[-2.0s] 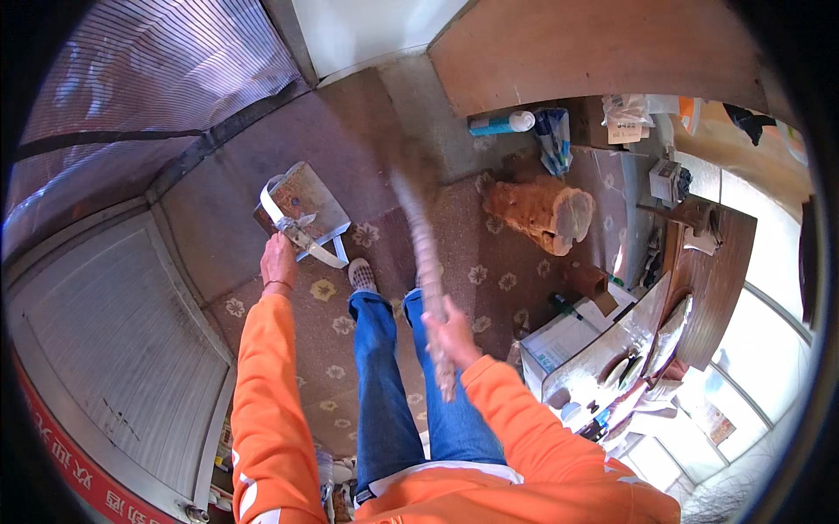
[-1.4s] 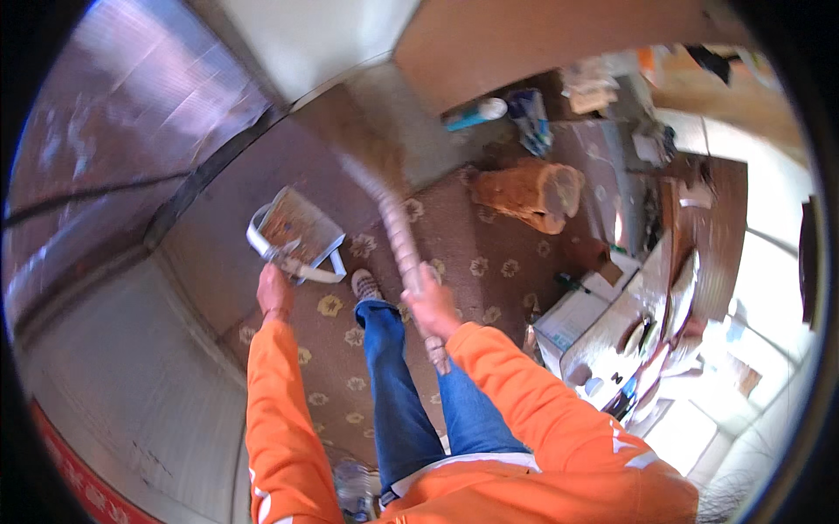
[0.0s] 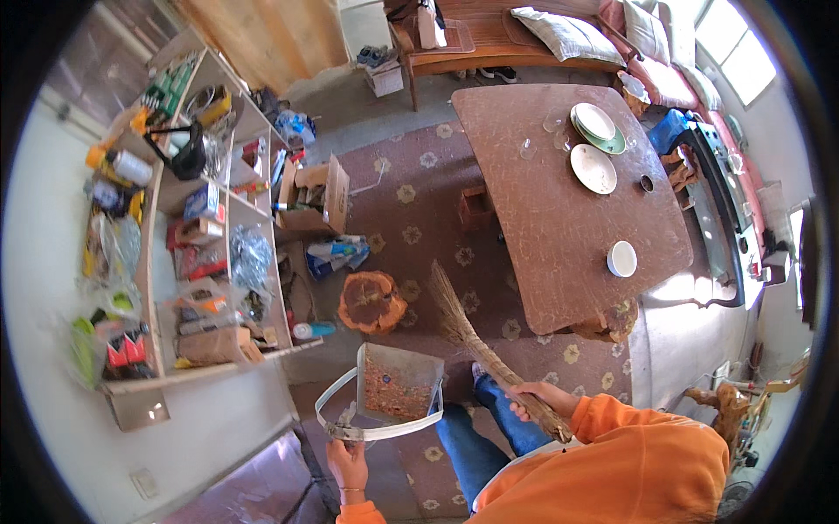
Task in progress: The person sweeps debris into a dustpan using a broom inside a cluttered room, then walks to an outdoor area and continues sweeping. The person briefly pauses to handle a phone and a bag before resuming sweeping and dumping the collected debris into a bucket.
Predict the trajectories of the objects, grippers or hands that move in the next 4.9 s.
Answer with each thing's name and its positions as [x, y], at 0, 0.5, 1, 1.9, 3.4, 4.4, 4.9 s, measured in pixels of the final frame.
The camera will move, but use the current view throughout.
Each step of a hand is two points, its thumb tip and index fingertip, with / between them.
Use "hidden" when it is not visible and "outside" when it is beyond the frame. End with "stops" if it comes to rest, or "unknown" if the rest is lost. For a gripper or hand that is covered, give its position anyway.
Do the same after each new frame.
straw hand broom: [477, 347] [468, 235] [450, 123] [492, 58] [467, 71] [456, 69] [469, 70]
metal dustpan with white handle: [393, 389] [363, 257] [368, 144] [384, 72] [381, 87] stops
left hand: [363, 444]/[349, 439] [321, 304]/[305, 301] [314, 162]/[300, 162] [352, 74]/[347, 71] [349, 88]/[343, 86] [346, 82]/[342, 80] [354, 89]/[351, 85]
right hand: [515, 388]/[513, 398] [507, 279]/[497, 294] [470, 141]/[459, 155] [484, 65]/[482, 70] [471, 77]/[481, 79] [462, 81]/[463, 76] [454, 77]/[472, 81]

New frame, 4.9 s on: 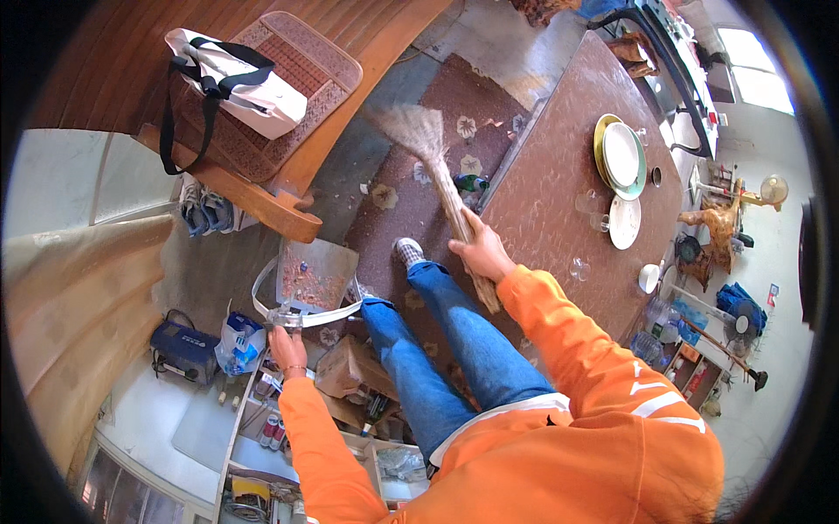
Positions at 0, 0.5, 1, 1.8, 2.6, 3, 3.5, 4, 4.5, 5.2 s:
straw hand broom: [442, 183] [394, 259] [412, 242] [378, 230] [384, 267] [356, 280] [344, 291] [367, 289] [337, 329] [333, 334]
metal dustpan with white handle: [315, 279] [295, 261] [289, 255] [275, 269] [270, 279] [268, 279] [266, 282] [271, 284] stops
left hand: [298, 331]/[285, 328] [284, 300]/[274, 296] [281, 293]/[275, 289] [276, 299]/[274, 297] [278, 307]/[277, 303] [274, 310]/[274, 307] [277, 312]/[274, 311] [274, 321]/[269, 319] stops
right hand: [453, 244]/[466, 209] [415, 332]/[423, 298] [428, 322]/[431, 287] [412, 285]/[408, 248] [416, 337]/[414, 302] [395, 357]/[395, 323] [381, 360]/[381, 325] [410, 371]/[419, 339] [372, 390]/[381, 365] [367, 395]/[378, 367]

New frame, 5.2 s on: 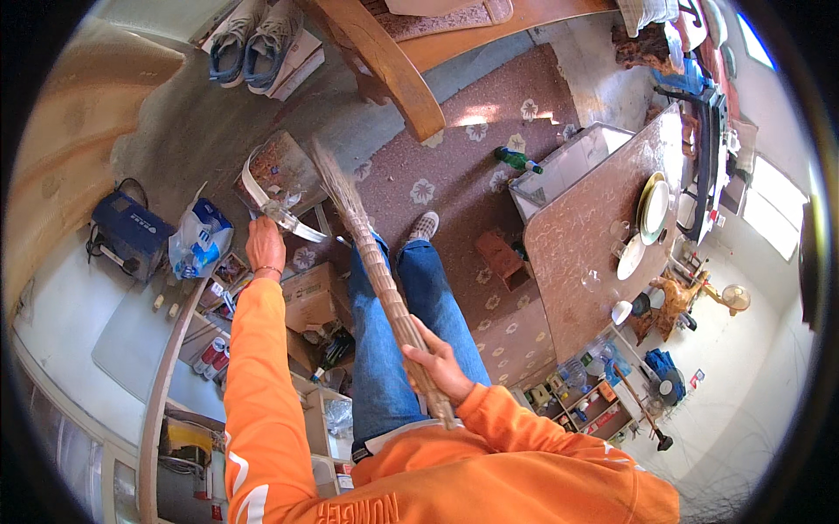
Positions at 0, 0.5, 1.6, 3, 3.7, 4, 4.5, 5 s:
straw hand broom: [372, 262] [351, 254] [322, 220] [142, 147] [200, 124] [280, 174] [269, 211] [260, 186]
metal dustpan with white handle: [282, 181] [271, 185] [257, 216] [247, 242] [250, 245] [250, 250] [256, 257] [288, 262]
left hand: [273, 231]/[272, 225] [273, 229]/[272, 225] [282, 258]/[272, 260] [279, 236]/[270, 245] [275, 238]/[272, 241] [275, 235]/[272, 240] [280, 239]/[277, 243] [336, 263]/[333, 264]
right hand: [406, 349]/[414, 316] [393, 346]/[401, 310] [413, 310]/[408, 259] [184, 137]/[167, 123] [278, 105]/[247, 90] [346, 146]/[308, 128] [304, 181]/[303, 158] [336, 158]/[290, 138]

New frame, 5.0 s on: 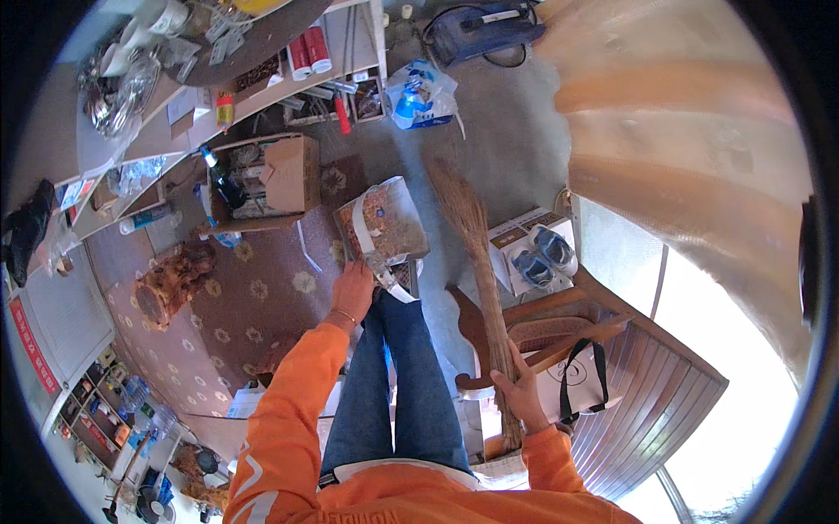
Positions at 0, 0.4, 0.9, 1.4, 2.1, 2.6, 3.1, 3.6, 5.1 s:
straw hand broom: [485, 286] [415, 230] [458, 297] [393, 329] [403, 331] [456, 353] [422, 339] [347, 335] hidden
metal dustpan with white handle: [381, 225] [336, 267] [316, 268] [327, 256] [323, 265] [280, 330] [220, 376] [202, 389] [134, 427]
left hand: [369, 280]/[365, 273] [334, 319]/[326, 311] [325, 308]/[321, 301] [345, 292]/[342, 286] [339, 301]/[337, 294] [290, 370]/[285, 364] [249, 411]/[239, 408] [228, 414]/[219, 413] [152, 446]/[155, 448]
right hand: [494, 373]/[509, 338] [444, 312]/[451, 272] [479, 380]/[491, 349] [435, 406]/[440, 381] [466, 409]/[454, 404] [510, 402]/[504, 416] [478, 388]/[484, 400] [408, 388]/[423, 397] [131, 334]/[148, 339]

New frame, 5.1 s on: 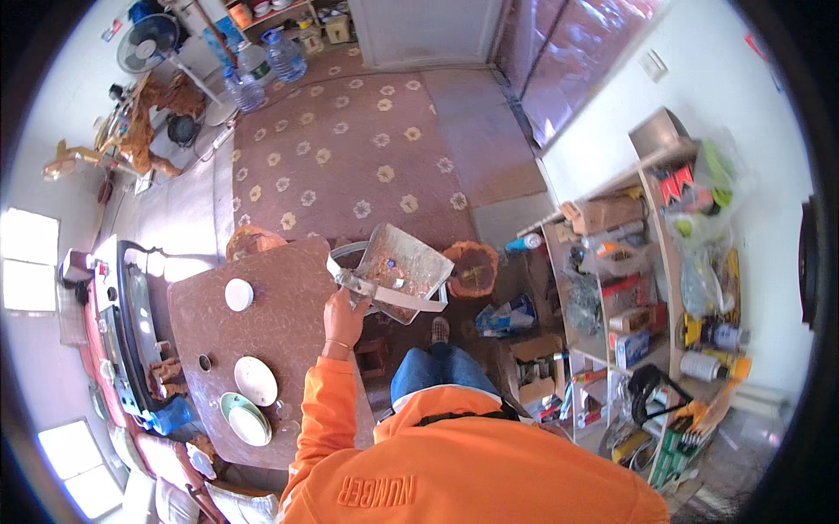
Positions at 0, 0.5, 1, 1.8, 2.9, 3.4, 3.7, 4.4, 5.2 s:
straw hand broom: hidden [524, 303] [500, 188] [493, 52] [546, 28] [546, 34] [525, 32] [459, 11] [450, 26]
metal dustpan with white handle: [399, 272] [363, 180] [338, 137] [371, 97] [490, 41] [489, 36] [456, 40] [400, 62] [393, 68]
left hand: [371, 300]/[359, 293] [345, 196]/[335, 192] [330, 144]/[318, 144] [352, 96]/[342, 94] [469, 31]/[464, 26] [478, 31]/[471, 28] [455, 39]/[449, 38] [411, 62]/[405, 65] [429, 93]/[430, 100]
right hand: [547, 422]/[538, 428] [542, 310]/[533, 320] [524, 203]/[515, 215] [514, 33]/[512, 31] [548, 6]/[553, 13] [549, 15]/[554, 20] [526, 16]/[530, 16] outside [485, 27]/[487, 26]

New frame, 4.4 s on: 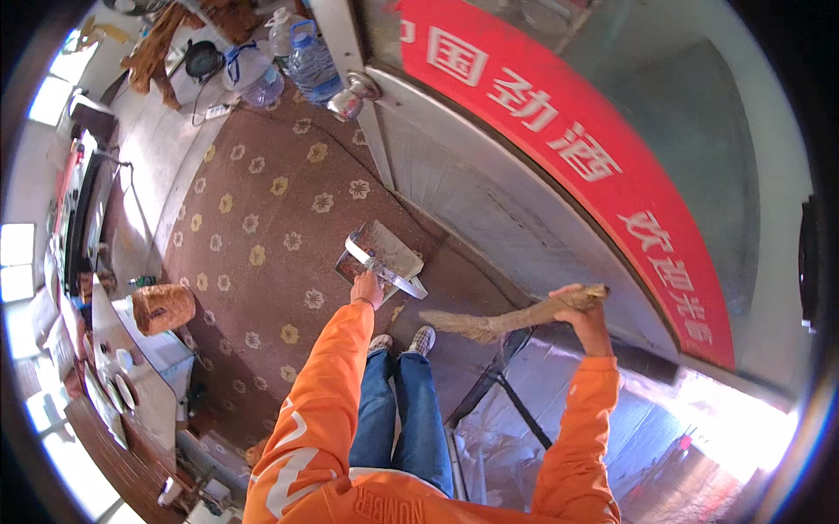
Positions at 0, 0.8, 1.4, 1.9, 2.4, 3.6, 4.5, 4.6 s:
straw hand broom: [511, 320] [477, 308] [477, 308] hidden hidden hidden hidden hidden
metal dustpan with white handle: [380, 259] [362, 260] [362, 260] hidden hidden hidden hidden hidden
left hand: [381, 285]/[373, 278] [327, 379]/[324, 381] [222, 343]/[228, 349] [189, 350]/[190, 348] [169, 293]/[172, 300] [96, 207]/[97, 210] [82, 140]/[83, 143] [82, 140]/[83, 142]
right hand: [560, 316]/[558, 299] [548, 319]/[552, 320] [388, 297]/[393, 318] [304, 164]/[315, 173] [154, 131]/[156, 131] [116, 109]/[116, 112] [108, 77]/[109, 79] [107, 77]/[108, 79]

